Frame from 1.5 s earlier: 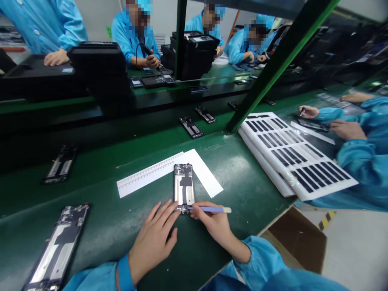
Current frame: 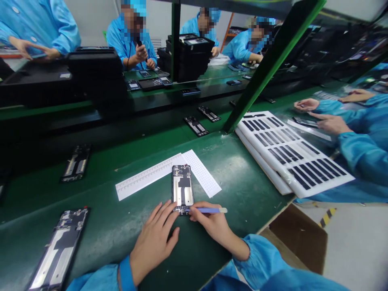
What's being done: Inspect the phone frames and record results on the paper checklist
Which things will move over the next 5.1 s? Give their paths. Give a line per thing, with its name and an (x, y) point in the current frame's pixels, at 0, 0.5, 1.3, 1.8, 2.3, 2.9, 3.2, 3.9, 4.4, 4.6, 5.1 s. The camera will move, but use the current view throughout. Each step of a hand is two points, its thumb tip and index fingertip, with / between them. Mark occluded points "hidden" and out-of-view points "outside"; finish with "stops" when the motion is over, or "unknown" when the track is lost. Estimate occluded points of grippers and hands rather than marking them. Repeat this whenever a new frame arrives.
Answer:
purple tweezers: (208, 210) (226, 153) (220, 151) (223, 150) (219, 152) (235, 183) (234, 187) (235, 190) (212, 172) (192, 172) (193, 172)
black and silver phone frame: (182, 189) (186, 182) (167, 123) stops
black and silver phone frame: (196, 126) (196, 126) hidden hidden (174, 186) (178, 187) (180, 193) stops
left hand: (175, 226)/(181, 211) (187, 197)/(198, 186) (211, 125)/(206, 117) (200, 122)/(197, 121) (186, 207)/(189, 198) (206, 197)/(210, 185) (205, 200)/(214, 192) (204, 199)/(213, 192) (175, 195)/(179, 187) (172, 194)/(168, 179) (173, 194)/(170, 179)
right hand: (192, 207)/(191, 209) (221, 147)/(215, 150) (217, 145)/(211, 152) (219, 144)/(211, 150) (214, 147)/(209, 148) (224, 183)/(221, 184) (220, 188)/(217, 190) (222, 191)/(218, 191) (198, 173)/(196, 174) (178, 173)/(178, 174) (179, 173)/(179, 175)

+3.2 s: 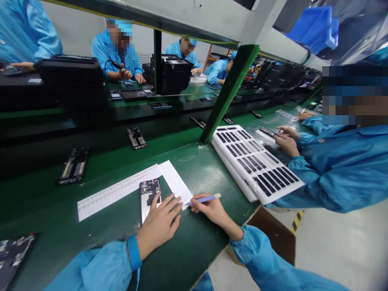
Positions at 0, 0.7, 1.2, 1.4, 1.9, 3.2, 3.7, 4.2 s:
purple tweezers: (205, 199) (206, 202) (183, 185) (165, 186) (166, 185) (163, 166) (183, 223) (183, 225)
left hand: (178, 214)/(186, 205) (177, 214)/(186, 205) (145, 211)/(150, 202) (144, 210)/(140, 193) (145, 210)/(142, 194) (140, 189)/(144, 178) (132, 223)/(145, 211) (141, 252)/(151, 235)
right hand: (191, 201)/(190, 202) (193, 204)/(191, 204) (168, 186)/(169, 186) (149, 187)/(152, 188) (150, 186)/(152, 189) (149, 171)/(152, 173) (165, 218)/(164, 220) (167, 224)/(166, 225)

